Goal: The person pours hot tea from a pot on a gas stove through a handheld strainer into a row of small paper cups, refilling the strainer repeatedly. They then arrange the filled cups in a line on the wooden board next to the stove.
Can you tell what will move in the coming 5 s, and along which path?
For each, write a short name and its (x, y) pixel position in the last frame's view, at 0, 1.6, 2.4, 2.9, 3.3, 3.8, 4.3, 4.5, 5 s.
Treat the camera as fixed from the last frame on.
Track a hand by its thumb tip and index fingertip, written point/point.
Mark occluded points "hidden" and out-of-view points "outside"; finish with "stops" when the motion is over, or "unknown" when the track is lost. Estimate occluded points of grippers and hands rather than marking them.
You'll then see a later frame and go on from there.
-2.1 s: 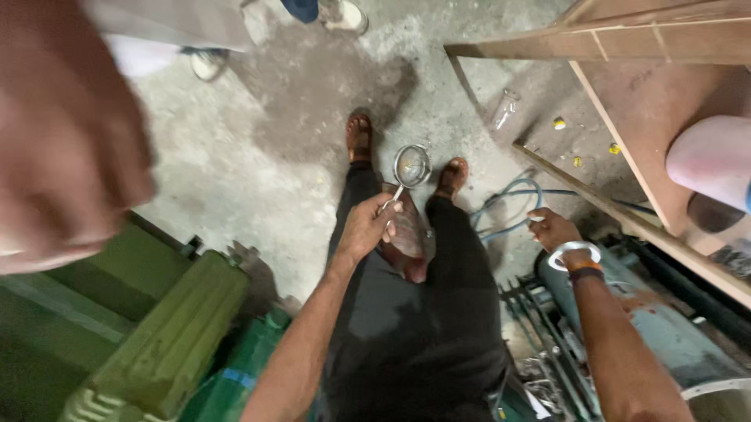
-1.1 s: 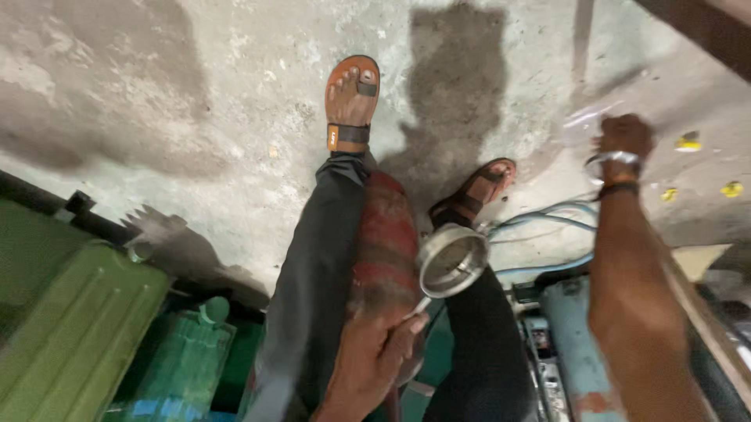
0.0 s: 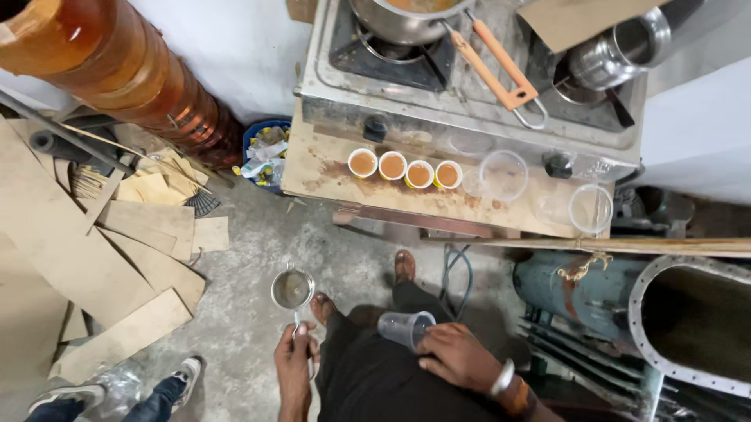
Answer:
small metal tea strainer: (292, 290) (300, 279) (308, 259) (315, 218) (379, 180) (508, 180) (518, 173) stops
steel saucepan with orange handle: (408, 9) hidden hidden hidden hidden (675, 147) (668, 146) (659, 136) (646, 132)
clear plastic cup: (406, 329) (531, 198) stops
left hand: (307, 320)/(318, 320) (316, 317)/(327, 316) (339, 302)/(343, 296) (352, 272)/(350, 263) (407, 257)/(404, 242) (494, 258)/(498, 245) (508, 241)/(509, 237) (511, 238)/(509, 235) (513, 236)/(508, 233)
right hand: (421, 362)/(424, 353) (546, 229)/(568, 209) unknown

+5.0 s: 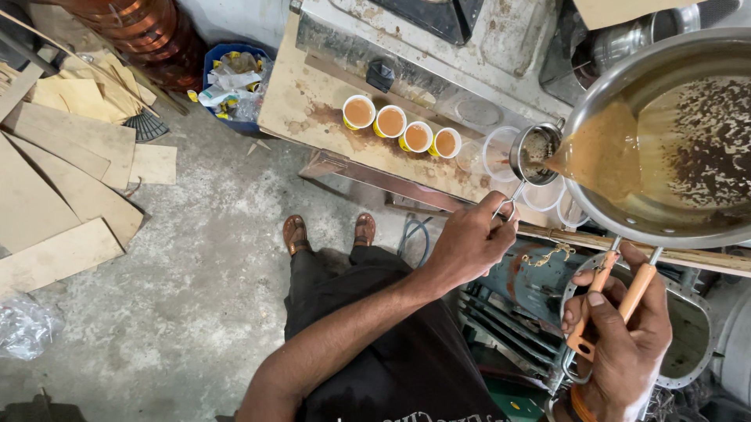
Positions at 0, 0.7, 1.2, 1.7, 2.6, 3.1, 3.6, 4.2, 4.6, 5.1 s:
small metal tea strainer: (537, 155) (536, 155) (537, 152) (540, 152) (542, 148) (535, 149) (587, 188) (580, 193) (582, 196) (585, 196)
steel saucepan with orange handle: (686, 141) (670, 143) (667, 137) (671, 140) (696, 157) (723, 153) (724, 189) (715, 197) (722, 199) (726, 197)
left hand: (517, 226)/(510, 221) (520, 222)/(514, 211) (522, 222)/(514, 210) (526, 223)/(518, 210) (524, 221)/(515, 204) (526, 222)/(516, 210) (563, 260)/(555, 238) (554, 264)/(552, 231) (557, 266)/(551, 239) (560, 266)/(553, 245)
right hand: (592, 296)/(623, 248) (603, 292)/(632, 255) (607, 288)/(640, 250) (611, 286)/(642, 246) (640, 298)/(663, 258) (626, 303)/(653, 258) (622, 328)/(654, 286) (614, 329)/(652, 293) (628, 330)/(667, 299) (639, 334)/(683, 304)

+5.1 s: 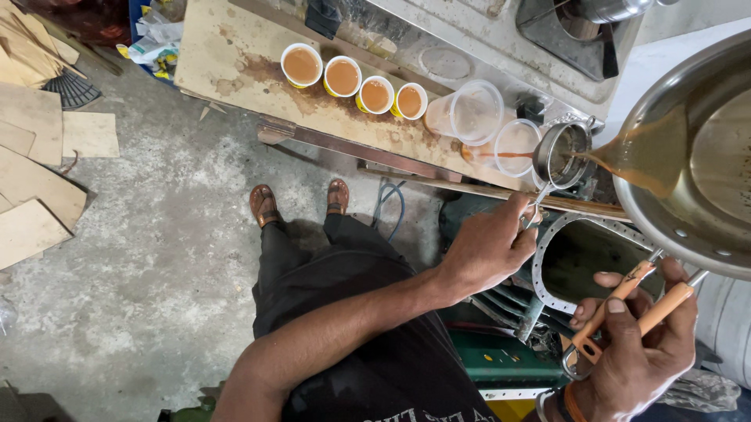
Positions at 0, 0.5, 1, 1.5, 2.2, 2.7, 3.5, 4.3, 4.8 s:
small metal tea strainer: (563, 156) (571, 155) (580, 158) (554, 154) (577, 168) (571, 164) (584, 171) (591, 171) (598, 176)
steel saucepan with orange handle: (716, 152) (706, 153) (687, 157) (720, 150) (709, 161) (678, 173) (704, 201) (701, 196) (704, 203)
left hand: (534, 234)/(528, 211) (541, 237)/(534, 212) (542, 237)/(538, 210) (529, 229)/(522, 206) (551, 243)/(547, 220) (547, 238)/(542, 217) (554, 242)/(549, 222) (558, 239)/(552, 225) (558, 244)/(557, 230)
right hand: (613, 302)/(659, 270) (623, 299)/(660, 261) (627, 303)/(664, 268) (623, 300)/(653, 265) (617, 289)/(645, 256) (612, 278)/(640, 252) (636, 295)/(679, 276) (632, 289)/(665, 277) (617, 287)/(650, 272)

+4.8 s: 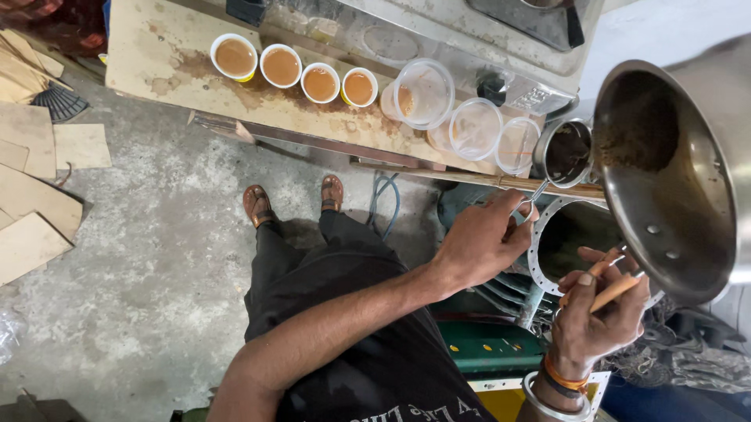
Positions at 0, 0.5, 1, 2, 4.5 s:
small metal tea strainer: (566, 154) (559, 151) (554, 150) (551, 144) (465, 101)
steel saucepan with orange handle: (681, 176) (695, 112) outside hidden hidden
left hand: (527, 229)/(526, 214) (527, 223)/(522, 208) (525, 219)/(524, 199) (526, 213)/(523, 194) (431, 162)/(437, 156)
right hand: (592, 272)/(626, 254) (620, 270)/(676, 233) (714, 32)/outside outside (520, 175)/(553, 133)

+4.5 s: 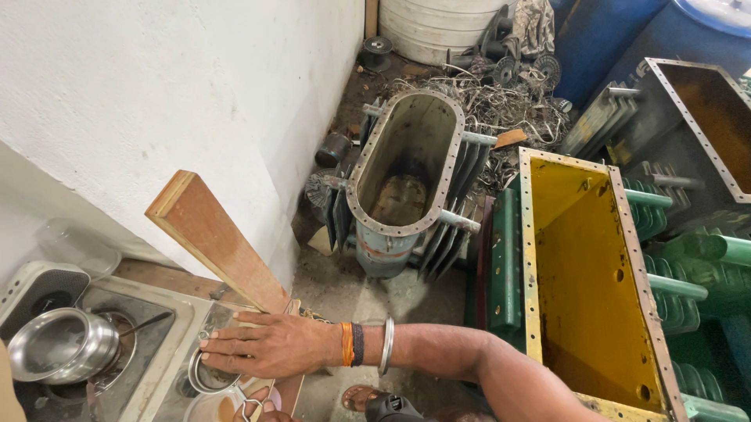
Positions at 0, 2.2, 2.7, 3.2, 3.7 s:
small metal tea strainer: (214, 368) hidden hidden (208, 373) (222, 354)
right hand: (249, 368)/(206, 358) (241, 386)/(200, 380) (247, 402)/(202, 379) (242, 390)/(203, 371) (232, 352)/(176, 362)

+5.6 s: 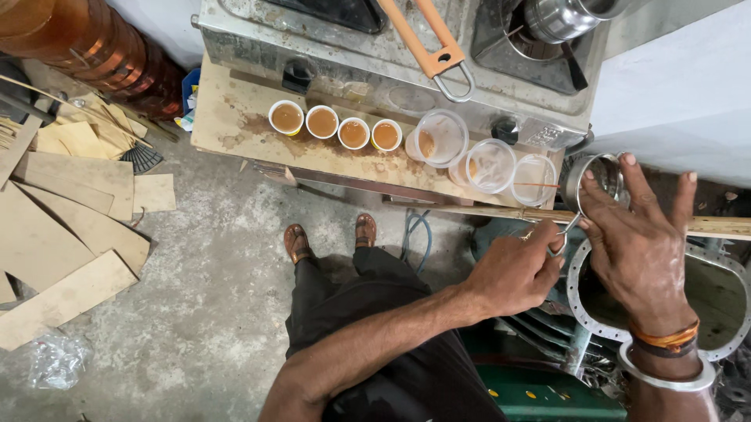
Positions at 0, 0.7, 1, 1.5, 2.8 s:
small metal tea strainer: (595, 188) (573, 184) (600, 89) outside outside
left hand: (560, 264)/(551, 246) (550, 253)/(544, 223) (563, 193)/(568, 161) outside (296, 141)/(287, 102)
right hand: (579, 218)/(578, 190) (620, 234)/(648, 196) (618, 267)/(644, 236) (557, 257)/(579, 234) (317, 146)/(333, 101)

